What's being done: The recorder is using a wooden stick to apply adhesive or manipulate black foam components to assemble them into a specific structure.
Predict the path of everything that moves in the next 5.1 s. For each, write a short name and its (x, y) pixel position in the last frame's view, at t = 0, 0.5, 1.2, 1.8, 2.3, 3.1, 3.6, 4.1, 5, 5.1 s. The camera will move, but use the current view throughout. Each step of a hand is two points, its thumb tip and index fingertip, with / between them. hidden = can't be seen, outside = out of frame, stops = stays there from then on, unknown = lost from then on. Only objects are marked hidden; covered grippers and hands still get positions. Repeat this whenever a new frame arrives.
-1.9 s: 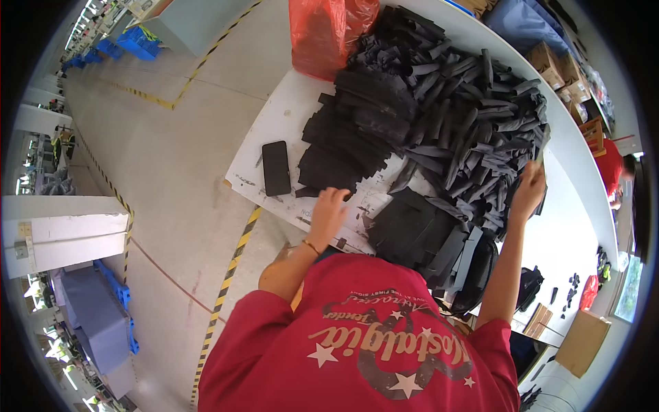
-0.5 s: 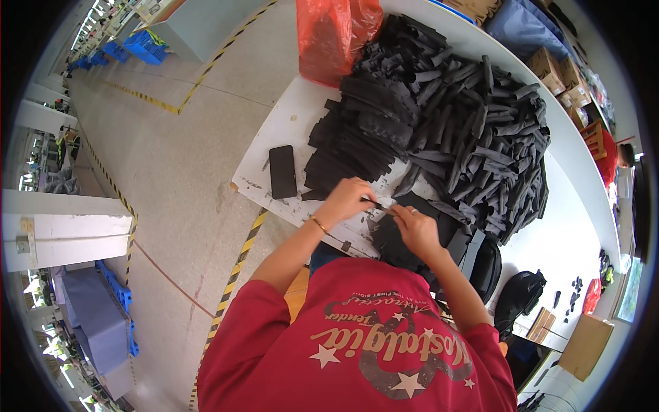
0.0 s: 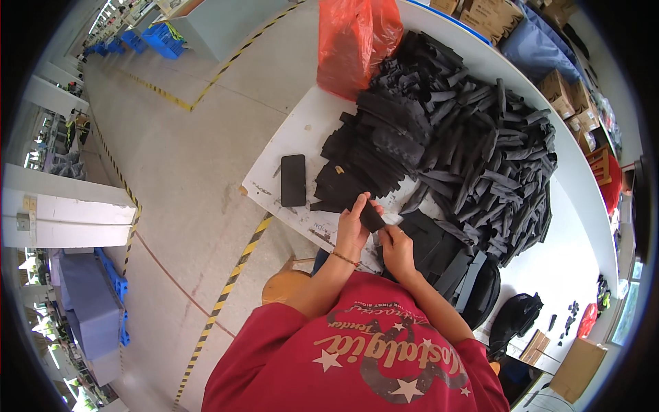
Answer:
wooden stick: (364, 203) (397, 273) (511, 195) (482, 170) (574, 177) (413, 214) (397, 207) (370, 191) (430, 191) (428, 191)
black fabric strip: (368, 213) (351, 219) (420, 242) (433, 221) (518, 180) hidden hidden hidden hidden hidden
black fabric strip: hidden hidden hidden hidden hidden hidden (377, 194) (376, 202) (406, 217) (409, 224)
left hand: (362, 194)/(368, 196) (317, 165)/(325, 168) (414, 255)/(408, 266) (416, 239)/(408, 251) (377, 224)/(375, 227) (359, 186)/(358, 185) (380, 198)/(380, 194) (368, 179)/(376, 181) (392, 192)/(399, 201) (415, 219)/(415, 230)
right hand: (383, 231)/(384, 229) (415, 300)/(423, 298) (492, 200)/(487, 201) (455, 201)/(454, 208) (551, 183)/(543, 194) (439, 236)/(440, 231) (416, 221)/(417, 214) (388, 223)/(390, 225) (414, 219)/(418, 226) (421, 218)/(422, 224)

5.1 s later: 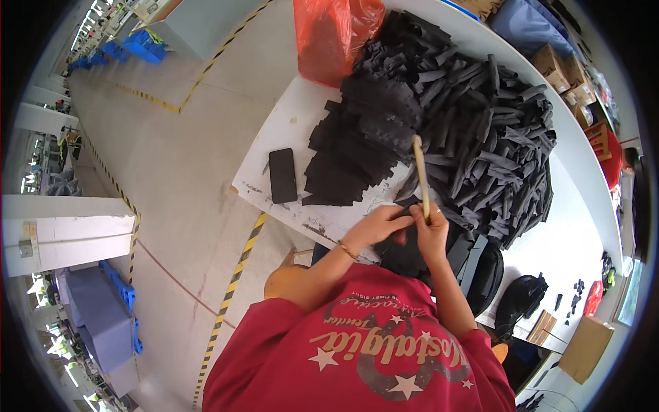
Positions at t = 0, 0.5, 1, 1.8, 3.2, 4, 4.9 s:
wooden stick: (422, 179) (588, 170) (418, 199) (371, 181) (371, 167) (388, 224) (388, 152)
black fabric strip: (404, 214) (534, 164) hidden hidden hidden hidden hidden
black fabric strip: hidden hidden (362, 165) (376, 190) (373, 177) (359, 184) (386, 186)
left hand: (410, 209)/(411, 220) (397, 226)/(394, 230) (366, 169)/(367, 166) (371, 170)/(379, 171) (369, 159)/(373, 166) (325, 157)/(344, 159) (377, 166)/(390, 174)
right hand: (415, 207)/(418, 214) (564, 168)/(555, 171) (448, 222)/(448, 213) (390, 212)/(388, 205) (386, 205)/(389, 205) (409, 261)/(412, 261) (393, 196)/(398, 188)

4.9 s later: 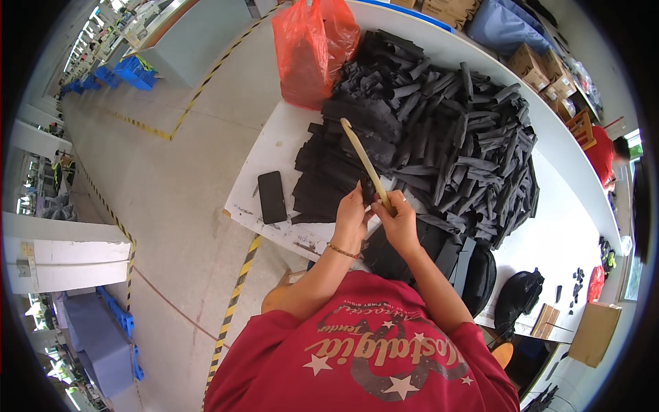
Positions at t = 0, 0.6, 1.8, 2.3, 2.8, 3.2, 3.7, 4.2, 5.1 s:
wooden stick: (367, 166) (374, 166) (487, 160) (460, 162) (385, 219) (380, 215) (348, 194) (367, 259) (555, 173)
black fabric strip: (368, 198) (375, 209) (426, 219) hidden hidden hidden hidden hidden hidden
black fabric strip: hidden hidden hidden hidden (337, 198) (346, 200) (353, 207) (327, 214) (492, 174)
left hand: (358, 180)/(371, 187) (374, 191)/(378, 188) (412, 229)/(413, 243) (338, 201)/(340, 192) (338, 197)/(338, 195) (348, 199)/(348, 196) (349, 191)/(357, 191) (304, 174)/(311, 175) (384, 250)/(380, 260)
right hand: (375, 206)/(379, 198) (387, 204)/(389, 208) (448, 192)/(444, 197) (475, 195)/(471, 195) (412, 235)/(411, 230) (399, 228)/(399, 221) (367, 223)/(367, 221) (391, 278)/(395, 278) (523, 170)/(515, 174)

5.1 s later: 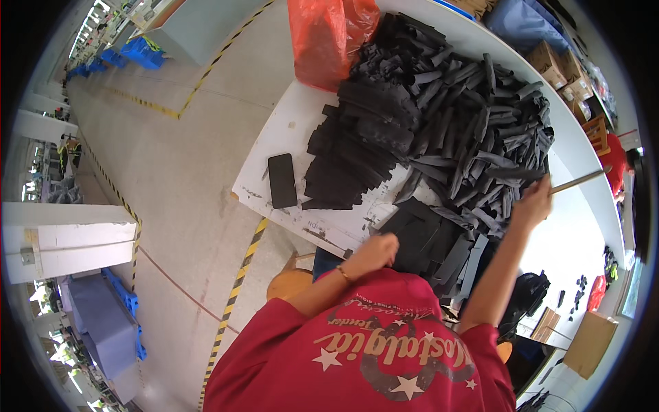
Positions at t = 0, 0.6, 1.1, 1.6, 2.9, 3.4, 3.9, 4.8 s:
wooden stick: (575, 182) (391, 212) (367, 200) (386, 259) (379, 242) (405, 159) (574, 168) (396, 210)
black fabric strip: hidden (344, 192) (363, 197) (258, 152) (344, 199) (380, 200) (513, 171) hidden
left hand: (397, 243)/(392, 252) (344, 186)/(344, 184) (355, 180)/(338, 168) (266, 140)/(277, 141) (324, 158)/(334, 162) (363, 168)/(367, 166) (417, 235)/(409, 247) (353, 183)/(353, 181)
right hand: (543, 174)/(535, 176) (419, 229)/(419, 224) (387, 216)/(386, 206) (401, 271)/(401, 272) (403, 273)/(407, 274) (399, 202)/(401, 203) (532, 170)/(527, 177) (423, 228)/(423, 224)

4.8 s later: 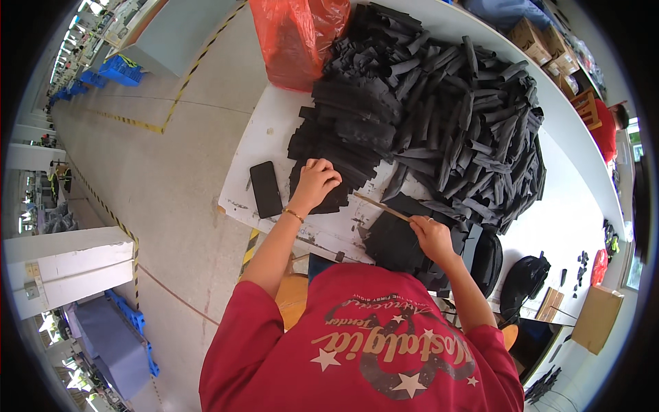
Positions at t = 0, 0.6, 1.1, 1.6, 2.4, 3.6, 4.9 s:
wooden stick: (384, 208) (349, 206) (356, 221) (396, 241) (573, 149) (356, 192) (343, 171)
black fabric strip: (336, 184) (331, 194) (341, 202) (340, 204) (517, 154) hidden hidden
black fabric strip: hidden hidden hidden hidden hidden (352, 199) (346, 181)
left hand: (338, 184)/(337, 183) (331, 179)/(328, 174) (328, 175)/(337, 177) (304, 165)/(319, 166) (393, 241)/(389, 249) (335, 178)/(321, 171) (340, 163)/(347, 169)
right hand: (413, 224)/(413, 220) (373, 220)/(371, 213) (374, 241)/(376, 240) (414, 271)/(419, 260) (543, 147)/(533, 149) (379, 221)/(373, 209) (364, 204)/(366, 203)

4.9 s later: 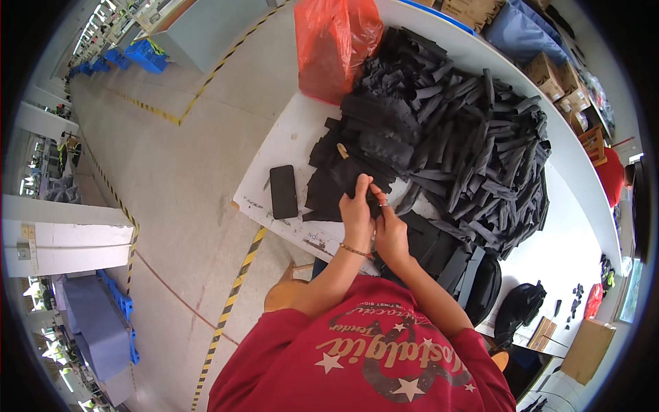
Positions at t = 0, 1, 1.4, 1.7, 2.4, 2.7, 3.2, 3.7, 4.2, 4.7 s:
wooden stick: (364, 182) (401, 182) (513, 165) (531, 142) (387, 215) (364, 214) (362, 196) (371, 225) (404, 261) (391, 302)
black fabric strip: (366, 192) (391, 217) (445, 216) hidden hidden hidden hidden hidden hidden hidden
black fabric strip: hidden hidden hidden hidden (360, 201) (362, 210) (370, 207) (364, 212) (381, 227) (347, 217)
left hand: (363, 174)/(369, 180) (385, 186)/(387, 195) (419, 239)/(416, 250) (356, 200)/(357, 195) (362, 197)/(361, 195) (353, 185)/(354, 180) (363, 185)/(372, 187) (353, 179)/(362, 185) (371, 186)/(382, 192) (322, 179)/(331, 183)
right hand: (379, 216)/(381, 215) (402, 219)/(405, 220) (486, 186)/(480, 195) (523, 175)/(519, 180) (404, 229)/(405, 224) (382, 230)/(383, 226) (379, 226)/(382, 228) (382, 245)/(385, 248) (416, 282)/(422, 281) (421, 304)/(426, 303)

